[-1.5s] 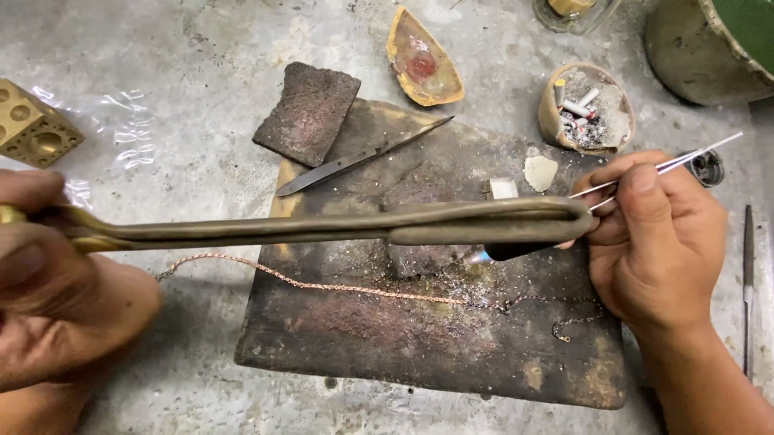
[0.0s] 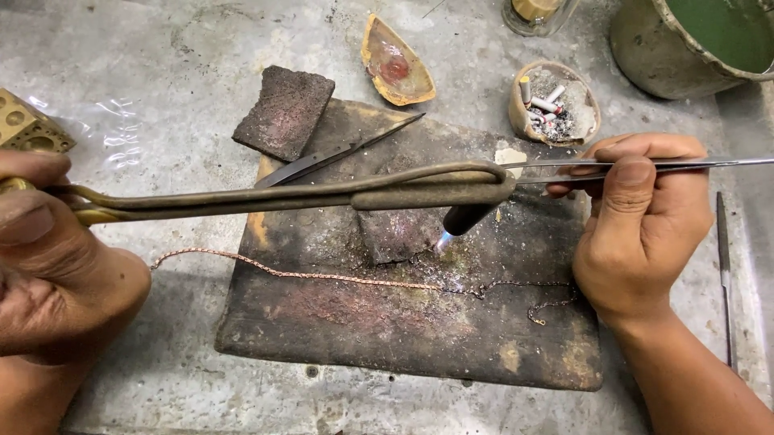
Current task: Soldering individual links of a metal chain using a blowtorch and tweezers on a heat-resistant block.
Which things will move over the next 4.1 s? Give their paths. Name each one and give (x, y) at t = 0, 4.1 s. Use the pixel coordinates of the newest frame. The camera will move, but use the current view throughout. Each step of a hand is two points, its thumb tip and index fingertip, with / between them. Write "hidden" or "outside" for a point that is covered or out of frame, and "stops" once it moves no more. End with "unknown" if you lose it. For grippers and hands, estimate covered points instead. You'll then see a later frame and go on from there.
long shiny steel tweezers: (641, 168) (577, 179)
right hand: (634, 155)/(612, 155) (559, 179)/(553, 189)

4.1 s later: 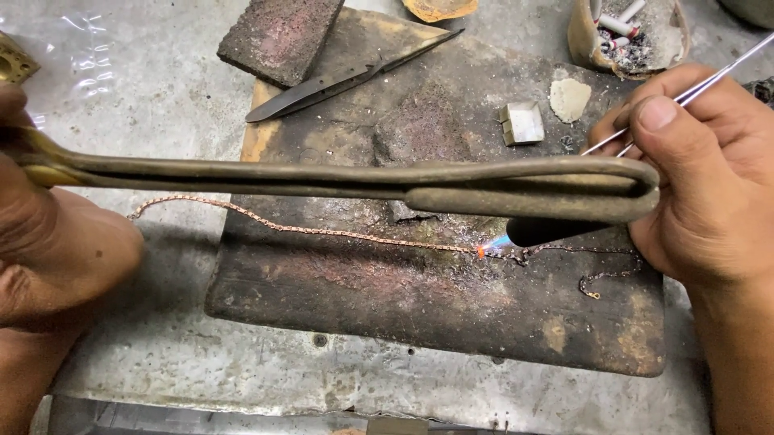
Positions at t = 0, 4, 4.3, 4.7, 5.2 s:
right hand: (649, 105)/(633, 123) (689, 79)/(673, 104) stops

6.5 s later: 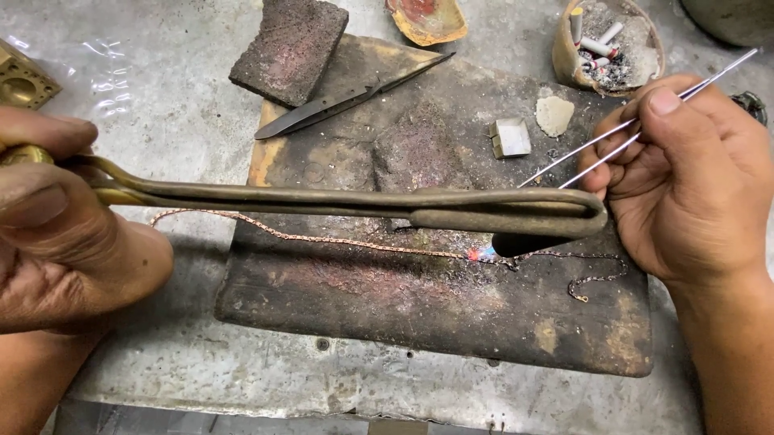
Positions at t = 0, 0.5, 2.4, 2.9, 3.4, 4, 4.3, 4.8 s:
brass blowtorch: (339, 203) (339, 203) hidden hidden (225, 84) (249, 131) stops
long shiny steel tweezers: (635, 126) (636, 126) (668, 191) (666, 191) (668, 118) (612, 91) stops
left hand: (29, 182)/(52, 178) (36, 174)/(74, 178) unknown
right hand: (656, 99)/(642, 128) (656, 98)/(642, 130) (645, 206)/(652, 187) (648, 208)/(652, 190) (690, 116)/(711, 87) (615, 89)/(622, 73) (610, 90)/(617, 74) (606, 91)/(611, 78)

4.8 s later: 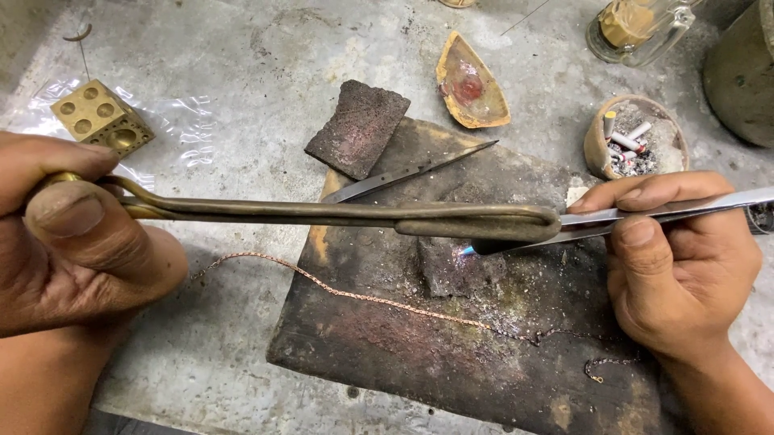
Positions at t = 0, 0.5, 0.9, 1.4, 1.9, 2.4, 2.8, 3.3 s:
brass blowtorch: (327, 214) (326, 211) (325, 210) (327, 210) (318, 199) (314, 196) stops
left hand: (67, 186)/(103, 164) (74, 178)/(105, 156) (65, 180)/(104, 160) (72, 177)/(105, 154) (20, 196)/(40, 211) (15, 188)/(53, 183) (12, 187)/(62, 174) (15, 180)/(63, 166)

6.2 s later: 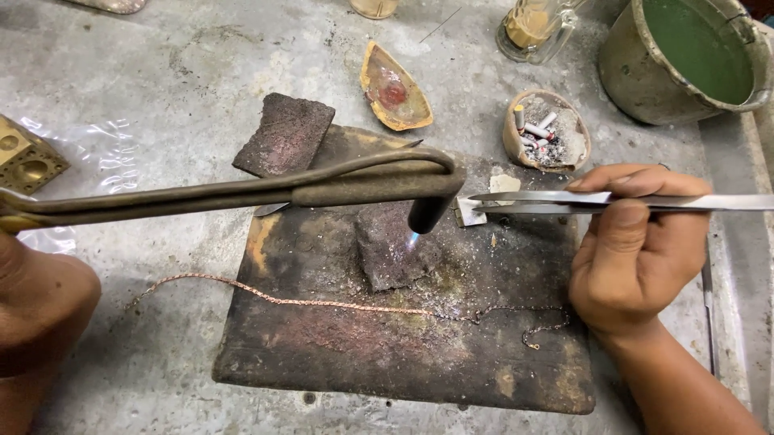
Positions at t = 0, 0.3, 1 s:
brass blowtorch: hidden (260, 227) (311, 283)
long shiny steel tweezers: (623, 203) (569, 227) (550, 232)
right hand: (635, 199)/(632, 186) (594, 213)/(582, 205) (554, 226)/(544, 221)

